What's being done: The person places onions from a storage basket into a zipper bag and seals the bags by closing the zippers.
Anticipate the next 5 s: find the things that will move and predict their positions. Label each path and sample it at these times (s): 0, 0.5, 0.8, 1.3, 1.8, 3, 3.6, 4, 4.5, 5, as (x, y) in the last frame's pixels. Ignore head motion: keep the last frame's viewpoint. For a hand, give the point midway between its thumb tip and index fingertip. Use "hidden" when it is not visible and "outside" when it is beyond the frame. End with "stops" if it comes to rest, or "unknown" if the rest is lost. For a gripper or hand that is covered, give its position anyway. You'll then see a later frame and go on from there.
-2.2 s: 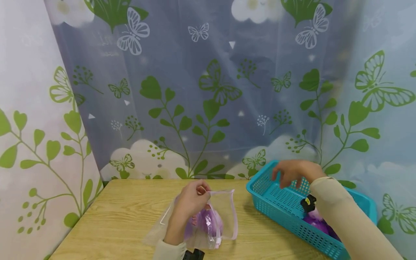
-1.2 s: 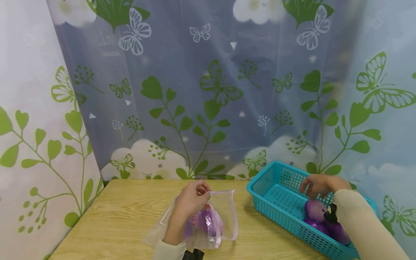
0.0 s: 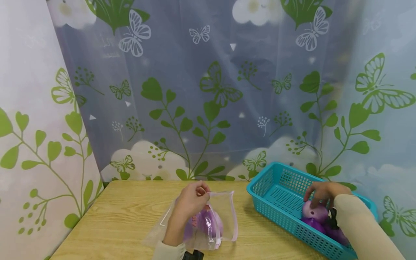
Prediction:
pale pink onion: (315, 212) (303, 196) (296, 191) (283, 188) (268, 188) (242, 202) (237, 205) (235, 207) (231, 211) (229, 212)
right hand: (302, 199) (296, 185) (289, 180) (276, 177) (262, 177) (238, 190) (233, 193) (230, 195) (226, 198) (224, 200)

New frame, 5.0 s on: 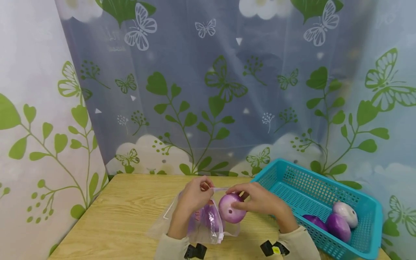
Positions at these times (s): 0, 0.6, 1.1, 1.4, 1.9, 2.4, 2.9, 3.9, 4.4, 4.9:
pale pink onion: (232, 208) (223, 209) (211, 213) (203, 217) (198, 222) stops
right hand: (228, 196) (223, 198) (218, 203) (214, 206) (210, 212) (216, 207) (230, 195) (265, 188) (280, 190) (293, 198)

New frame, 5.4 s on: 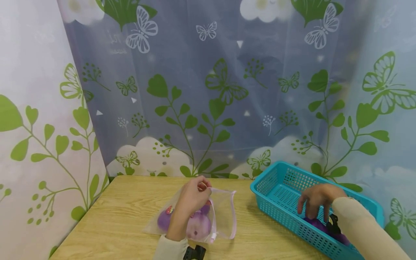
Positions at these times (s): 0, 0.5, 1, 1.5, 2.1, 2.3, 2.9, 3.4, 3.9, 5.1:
dark purple onion: (315, 227) (315, 228) (317, 228) (316, 228) (316, 227) (316, 225) (320, 203) (318, 198) (313, 195) (274, 186)
right hand: (301, 209) (302, 213) (300, 210) (302, 214) (303, 215) (303, 211) (309, 191) (310, 188) (305, 185) (267, 178)

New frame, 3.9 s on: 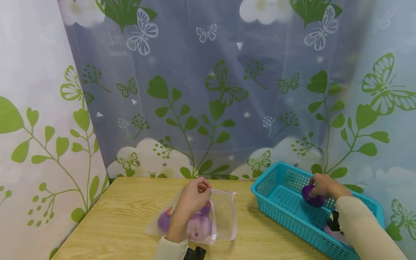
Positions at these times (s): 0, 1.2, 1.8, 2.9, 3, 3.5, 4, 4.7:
dark purple onion: (313, 196) (274, 187) (254, 194) (230, 202) (228, 202) (223, 202) (217, 219) (217, 219)
right hand: (305, 186) (267, 179) (248, 186) (228, 193) (227, 193) (223, 193) (227, 192) (239, 191)

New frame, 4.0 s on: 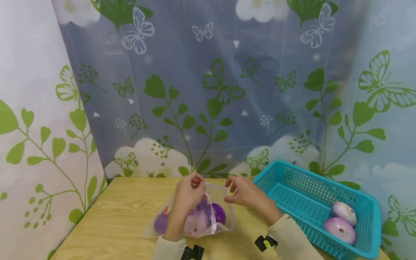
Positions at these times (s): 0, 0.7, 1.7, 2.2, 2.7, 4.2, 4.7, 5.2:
right hand: (225, 191) (237, 190) (275, 191) (292, 189) (311, 191) (327, 204) unknown

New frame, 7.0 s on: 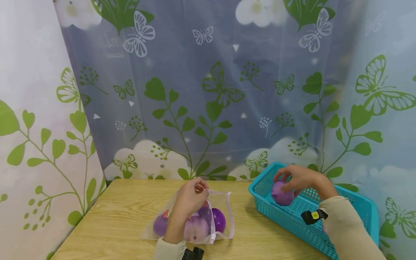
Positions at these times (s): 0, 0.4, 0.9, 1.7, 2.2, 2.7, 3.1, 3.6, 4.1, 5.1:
lavender and white onion: (283, 193) (265, 192) (248, 194) (228, 198) (220, 197) (214, 202) (210, 202) (207, 202) (202, 203) (201, 205)
right hand: (273, 184) (257, 183) (243, 185) (226, 190) (219, 188) (216, 191) (217, 196) (216, 199) (211, 204) (238, 195)

